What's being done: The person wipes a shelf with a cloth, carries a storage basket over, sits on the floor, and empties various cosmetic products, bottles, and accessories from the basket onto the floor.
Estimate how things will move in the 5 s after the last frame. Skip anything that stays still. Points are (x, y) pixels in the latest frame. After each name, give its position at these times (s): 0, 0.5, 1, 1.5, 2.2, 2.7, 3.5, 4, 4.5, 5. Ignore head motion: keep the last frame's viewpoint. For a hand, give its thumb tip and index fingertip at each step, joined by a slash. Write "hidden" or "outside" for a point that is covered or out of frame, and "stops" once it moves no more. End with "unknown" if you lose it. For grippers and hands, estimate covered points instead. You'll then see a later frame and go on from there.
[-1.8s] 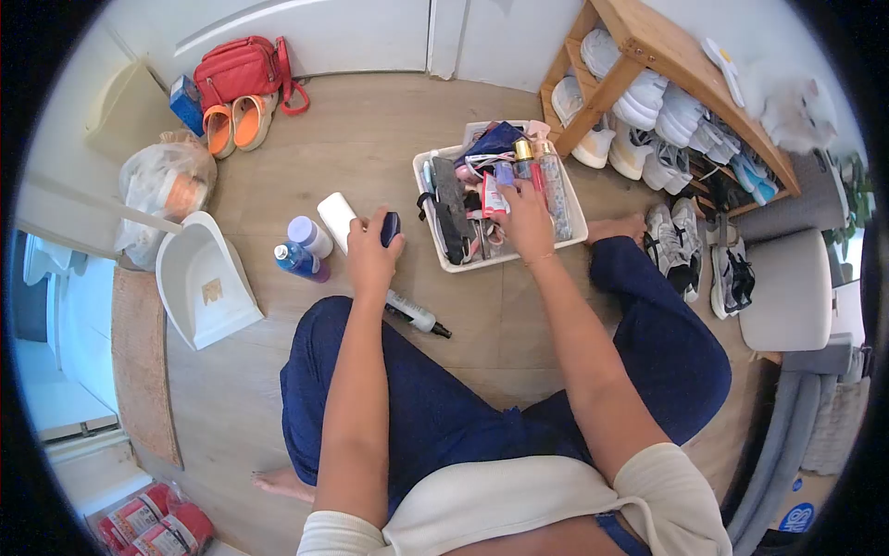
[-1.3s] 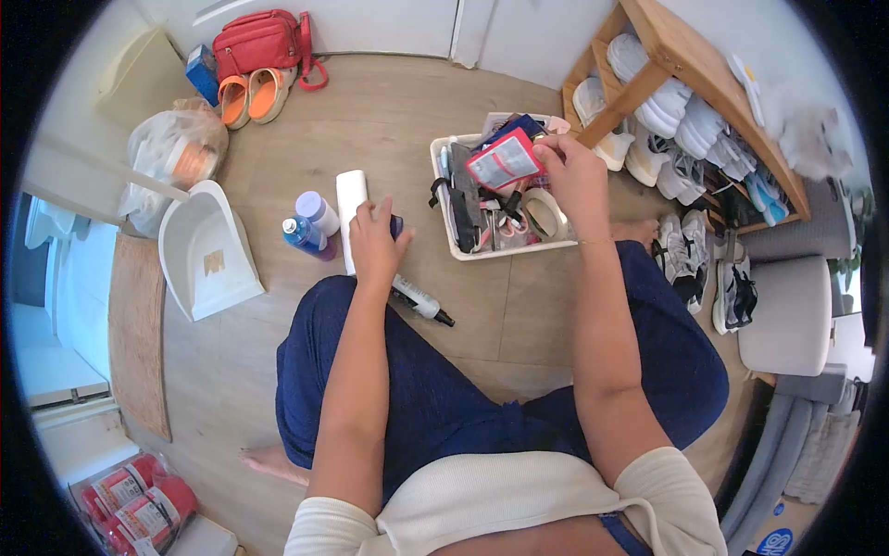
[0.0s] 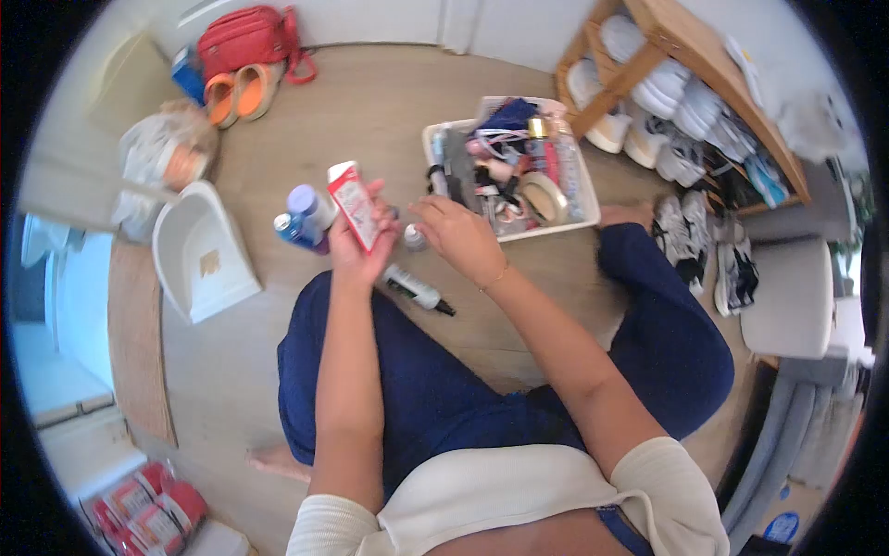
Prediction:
red and white sachet: (356, 208) (381, 215) (345, 212) (353, 211) (369, 205) (381, 215) hidden hidden hidden hidden
clear bottle with small gold cap: (569, 170) (565, 149) (484, 147) (423, 195) stops
red mist bottle with wide gold cap: (542, 147) (542, 147) (542, 147) (542, 147) (542, 147) (539, 144) (553, 98) (394, 174) stops
pink pump bottle: (558, 125) (558, 125) (558, 125) (558, 125) (558, 125) (558, 125) (558, 125) (558, 125) (564, 135) (615, 116)
left hand: (344, 198)/(382, 186) (374, 210)/(366, 214) (345, 198)/(368, 186) (302, 210)/(368, 168) (330, 192)/(366, 178) (349, 191)/(374, 188) (364, 199)/(365, 193) (382, 207)/(369, 182) (374, 202)/(359, 185) (546, 145)/(527, 89)
right hand: (422, 224)/(420, 213) (561, 168)/(580, 152) (488, 146)/(518, 98) (414, 207)/(430, 175) (534, 173)/(561, 149) (542, 159)/(566, 147) (537, 109)/(577, 85) (389, 190)/(391, 146) (548, 158)/(574, 143) (534, 172)/(550, 106)

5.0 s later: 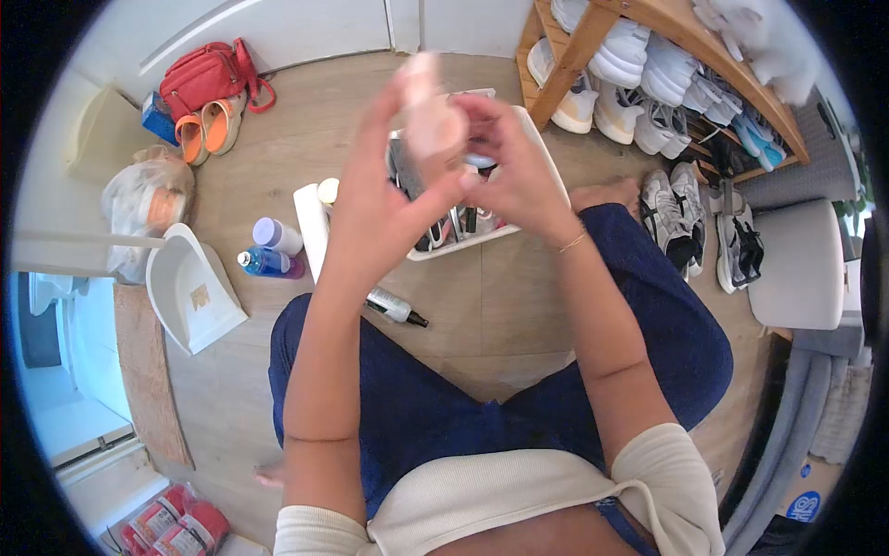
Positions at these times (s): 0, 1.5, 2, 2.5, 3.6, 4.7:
pink pump bottle: (432, 118) (306, 193) stops
roll of masking tape: hidden (552, 202) (493, 271) (460, 293) stops
small yellow-edged card: hidden (533, 204) (384, 264) hidden hidden hidden
blue plastic packet: (462, 113) (462, 113) (462, 113) (462, 113) (462, 113) (430, 174)
left hand: (441, 154)/(407, 96) (458, 230)/(445, 226) (372, 265)/(369, 271) (371, 285)/(358, 278) (378, 280)/(375, 279) (405, 276)/(381, 235)
right hand: (442, 183)/(456, 103) (542, 172)/(502, 162) (502, 249)/(487, 239) (503, 229)/(499, 226) (444, 266)/(446, 258) (475, 203)/(476, 166)

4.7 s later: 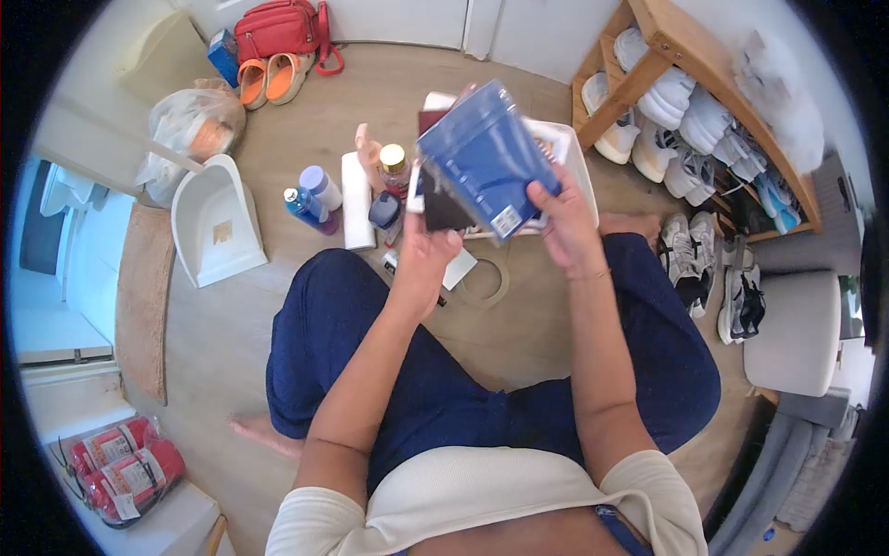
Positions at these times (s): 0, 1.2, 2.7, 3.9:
white paper card: (460, 267) hidden hidden (440, 255)
blue plastic packet: (488, 160) (487, 180) (405, 233) (355, 268)
stack of photos and cards: (439, 178) (440, 230) (403, 247) (390, 281)
left hand: (456, 233)/(439, 195) (378, 213)/(407, 208) (383, 249)/(408, 222) (326, 282)/(349, 256)
right hand: (530, 186)/(533, 158) (509, 208)/(506, 178) (439, 263)/(451, 194) (455, 258)/(471, 241)

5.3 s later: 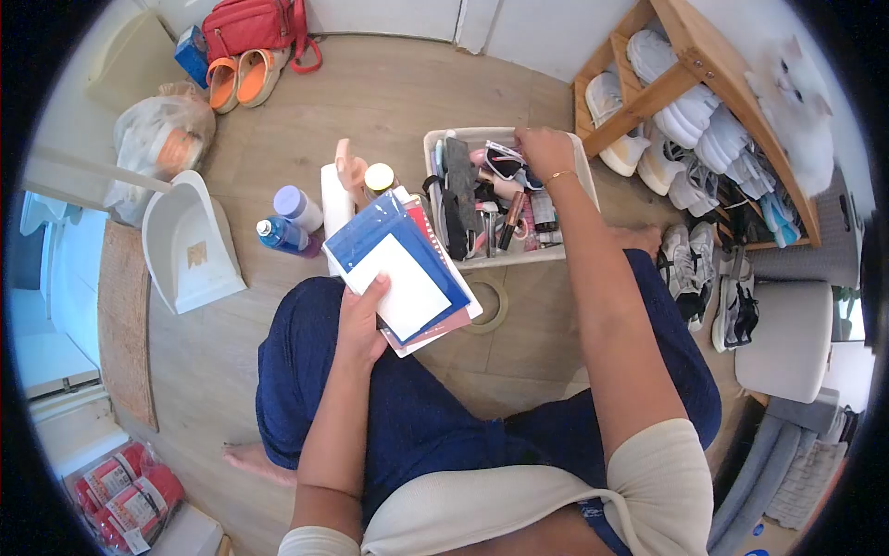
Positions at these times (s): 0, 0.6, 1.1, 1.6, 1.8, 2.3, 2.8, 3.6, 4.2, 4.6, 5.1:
blue plastic packet: (392, 264) (394, 263) (393, 261) (400, 267) (397, 273) (385, 271) (406, 263) (597, 317) (600, 308) (601, 312) (601, 317)
stack of photos and cards: (433, 285) (438, 291) (438, 289) (434, 312) (434, 315) (377, 327) (379, 335) (585, 340) (588, 323) (588, 352) (605, 349)
photo booth strip: hidden hidden hidden (561, 134) (485, 250) (391, 317) (386, 328) (576, 343) (583, 325) (585, 351) (597, 347)
left hand: (384, 274)/(383, 255) (388, 273)/(387, 256) (383, 271)/(383, 253) (391, 271)/(394, 254) (371, 273)/(391, 256) (372, 274)/(390, 261) (376, 271)/(390, 262) (387, 278)/(418, 273) (391, 279)/(426, 282) (404, 273)/(422, 274) (435, 281)/(443, 278)
right hand: (524, 144)/(525, 141) (518, 141)/(516, 140) (517, 143)/(516, 143) (580, 113)/(579, 117) (509, 204)/(508, 199) (413, 273)/(423, 269) (420, 273)/(449, 235) (585, 342)/(588, 318) (586, 322)/(595, 313) (571, 310)/(579, 293) (449, 196)/(480, 175)

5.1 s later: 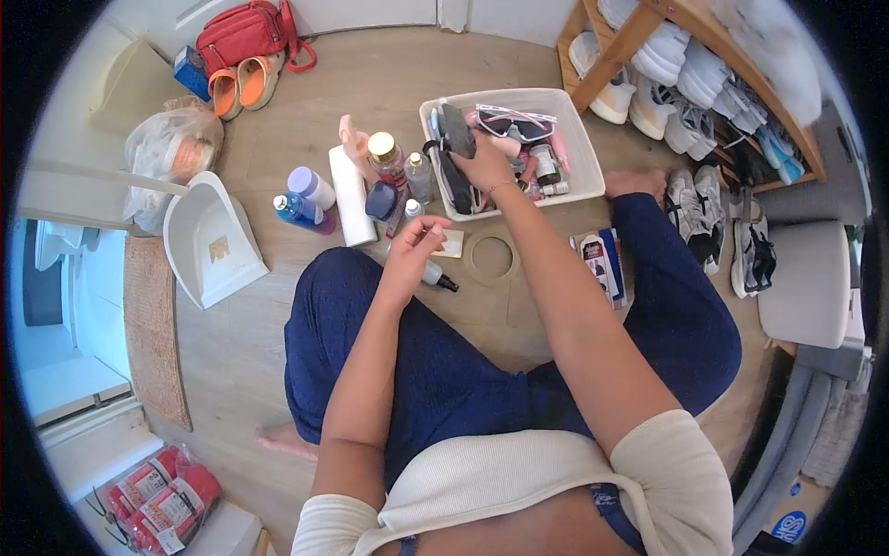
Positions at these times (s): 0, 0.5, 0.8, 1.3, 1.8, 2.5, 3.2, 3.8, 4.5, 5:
gray felt glasses case: (457, 132) (515, 164) (495, 241) (487, 298) stops
black pouch: (458, 185) (458, 185) (458, 185) (459, 179) (554, 258) (549, 245) stops
white charging cable: hidden hidden hidden hidden (466, 176) (455, 148) (672, 169) (721, 225) (699, 180) (602, 192)
gray lanyard strap: hidden hidden hidden hidden hidden hidden (574, 128) (625, 187) (490, 148) (415, 211)
left hand: (441, 227)/(449, 225) (502, 235)/(470, 182) (473, 265)/(450, 208) (458, 270)/(462, 258) (462, 258)/(461, 248) (456, 247)/(452, 246) (460, 248)/(458, 247) (528, 231)/(527, 196) (684, 184)/(670, 161) unknown
right hand: (448, 156)/(476, 135) (526, 151)/(518, 148) (506, 236)/(494, 228) (468, 199)/(484, 185) (564, 244)/(549, 234) (460, 159)/(467, 166) (728, 159)/(709, 164) (800, 245)/(778, 233) (740, 260)/(710, 160) (639, 186)/(634, 170)

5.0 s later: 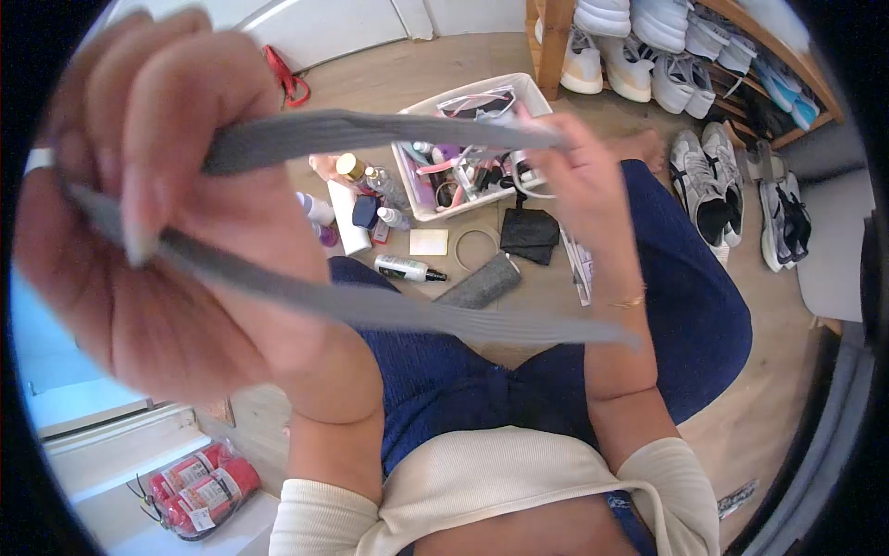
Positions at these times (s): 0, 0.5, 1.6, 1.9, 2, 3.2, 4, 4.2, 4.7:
white charging cable: (531, 167) (581, 297) (534, 266) stops
gray lanyard strap: (320, 222) (530, 251) (523, 279) stops
white plastic storage basket: (472, 149) (472, 149) (472, 149) (476, 146) (474, 148) (416, 169) (408, 196) (405, 197) (426, 189)
right hand: (524, 149)/(518, 135) (657, 283)/(650, 271) (540, 153)/(549, 139) (540, 119)/(547, 119) (540, 121)/(545, 124) (424, 162)/(449, 141) (438, 227)/(455, 189) (436, 224)/(434, 172) (459, 202)/(437, 109)

